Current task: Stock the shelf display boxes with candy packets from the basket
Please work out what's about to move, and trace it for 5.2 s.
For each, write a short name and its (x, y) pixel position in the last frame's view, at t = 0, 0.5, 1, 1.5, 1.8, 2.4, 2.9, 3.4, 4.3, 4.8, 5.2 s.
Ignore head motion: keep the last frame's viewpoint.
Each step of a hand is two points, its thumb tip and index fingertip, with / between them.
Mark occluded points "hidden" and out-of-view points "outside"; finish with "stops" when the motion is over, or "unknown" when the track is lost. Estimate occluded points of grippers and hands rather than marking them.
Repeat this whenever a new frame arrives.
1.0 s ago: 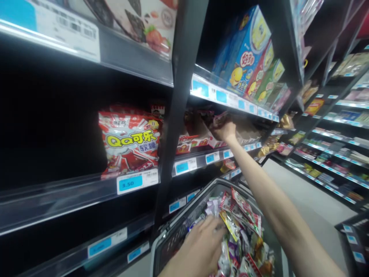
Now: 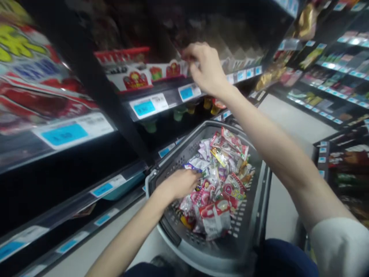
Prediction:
blue and white blueberry candy packet: (195, 165) (195, 165) (192, 168) (197, 155) (200, 150) (206, 145) (206, 153) (207, 153) (210, 148) (211, 151) (212, 147)
left hand: (200, 181)/(201, 182) (193, 186)/(191, 184) (191, 183)/(190, 175) (192, 184)/(192, 170) (194, 174)/(197, 167) (191, 156)/(191, 155) (194, 160)/(186, 154) (195, 161)/(188, 156) (214, 171)/(211, 179) (213, 176)/(209, 184) (210, 168)/(205, 165)
right hand: (190, 65)/(180, 65) (205, 171)/(199, 174) (207, 182)/(198, 179) (206, 156)/(198, 151) (208, 148)/(205, 142) (216, 139)/(214, 140) (216, 138)/(224, 150) (219, 135)/(230, 147) (231, 130)/(231, 144) (231, 132)/(233, 145) (236, 131)/(235, 144)

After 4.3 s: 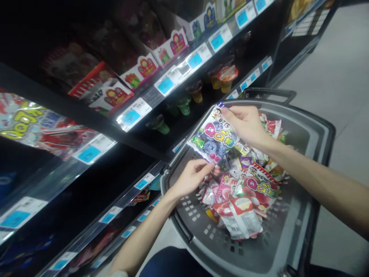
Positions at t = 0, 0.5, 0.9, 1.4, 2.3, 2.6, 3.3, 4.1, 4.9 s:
blue and white blueberry candy packet: (214, 137) (217, 140) (216, 135) (218, 143) (214, 148) (215, 149) (216, 151) (215, 153) (204, 139)
left hand: (216, 163)/(219, 172) (217, 169)/(217, 178) (208, 161)/(209, 157) (206, 162)/(205, 162) (206, 176)/(216, 170) (213, 182)/(221, 176) (217, 188)/(223, 183) (207, 176)/(218, 165) (190, 154)/(188, 158)
right hand: (221, 109)/(236, 126) (223, 112)/(239, 127) (226, 108)/(241, 124) (219, 118)/(239, 130) (221, 114)/(203, 132) (228, 111)/(199, 129) (222, 114)/(196, 133) (220, 115)/(200, 131) (209, 130)/(216, 132)

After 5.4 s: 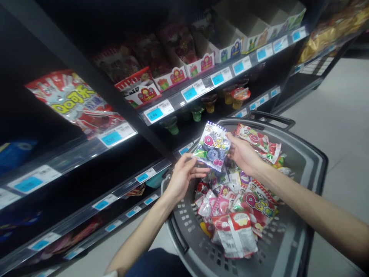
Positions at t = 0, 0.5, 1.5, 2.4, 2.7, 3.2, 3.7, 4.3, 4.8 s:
blue and white blueberry candy packet: (213, 146) (215, 147) (216, 146) (209, 154) (214, 157) (235, 140) (225, 152) hidden hidden
left hand: (199, 157)/(194, 159) (201, 158)/(197, 163) (202, 163)/(197, 168) (207, 177)/(202, 187) (208, 189)/(209, 189) (210, 187)/(218, 187) (207, 178)/(218, 183) (211, 186)/(216, 184) (211, 188)/(214, 186)
right hand: (224, 133)/(224, 140) (227, 132)/(228, 138) (225, 131)/(227, 139) (205, 162)/(207, 149) (207, 164)/(211, 139) (247, 117)/(212, 129) (227, 137)/(205, 148) unknown

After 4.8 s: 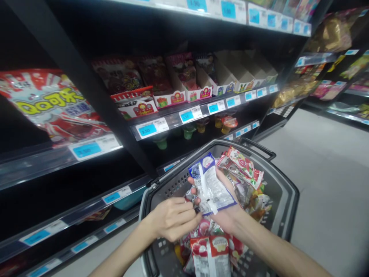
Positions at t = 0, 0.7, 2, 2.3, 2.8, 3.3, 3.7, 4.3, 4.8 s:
blue and white blueberry candy packet: hidden (204, 178) (204, 177) (204, 177) (204, 178) (222, 120) (231, 61) (215, 64) (204, 66)
left hand: (197, 218)/(200, 216) (189, 201)/(185, 212) (194, 199)/(186, 205) (193, 198)/(186, 206) (194, 199)/(186, 207) (193, 202)/(189, 208) (195, 211)/(195, 214) (191, 213)/(196, 215) (186, 206)/(187, 211)

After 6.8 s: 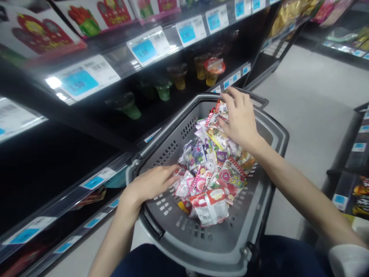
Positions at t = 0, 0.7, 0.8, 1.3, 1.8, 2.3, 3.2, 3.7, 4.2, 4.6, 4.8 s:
red and white lychee candy packet: (216, 115) (196, 131) (190, 144) (181, 158) (174, 163) (176, 157) (162, 149) (168, 141) (174, 131) (172, 135) (172, 134)
left hand: (181, 176)/(181, 172) (179, 169)/(182, 148) (179, 173)/(182, 150) (175, 178)/(180, 145) (172, 179)/(173, 146) (169, 181)/(155, 142) (165, 170)/(136, 138) (160, 164)/(120, 133) (166, 169)/(122, 137) (155, 163)/(120, 136) (156, 163)/(122, 136)
right hand: (217, 117)/(218, 104) (195, 128)/(192, 129) (188, 134)/(183, 139) (182, 165)/(181, 145) (177, 161)/(182, 148) (175, 151)/(178, 158) (180, 169)/(176, 150) (185, 161)/(182, 143) (189, 153)/(187, 135) stops

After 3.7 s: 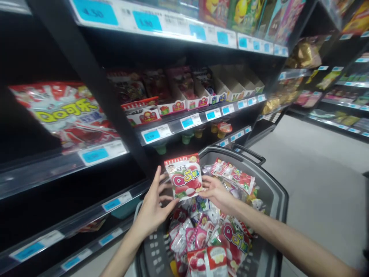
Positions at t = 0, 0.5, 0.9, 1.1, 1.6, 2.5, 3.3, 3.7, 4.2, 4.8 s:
red and white lychee candy packet: (185, 176) (191, 169) (189, 172) (189, 171) (186, 177) (182, 189) (174, 216) (176, 192) (181, 189) (184, 193)
left hand: (177, 195)/(158, 166) (181, 200)/(160, 169) (173, 193)/(157, 168) (174, 194)/(157, 167) (178, 198)/(160, 169) (176, 201)/(160, 167) (168, 227)/(168, 173) (173, 199)/(174, 181) (166, 193)/(162, 173) (175, 218)/(160, 173)
right hand: (197, 196)/(196, 180) (202, 189)/(201, 174) (201, 190)/(200, 176) (201, 190)/(200, 175) (201, 192)/(200, 178) (193, 216)/(191, 202) (187, 208)/(185, 190) (184, 203)/(199, 205) (183, 207)/(196, 219) (182, 217)/(192, 226)

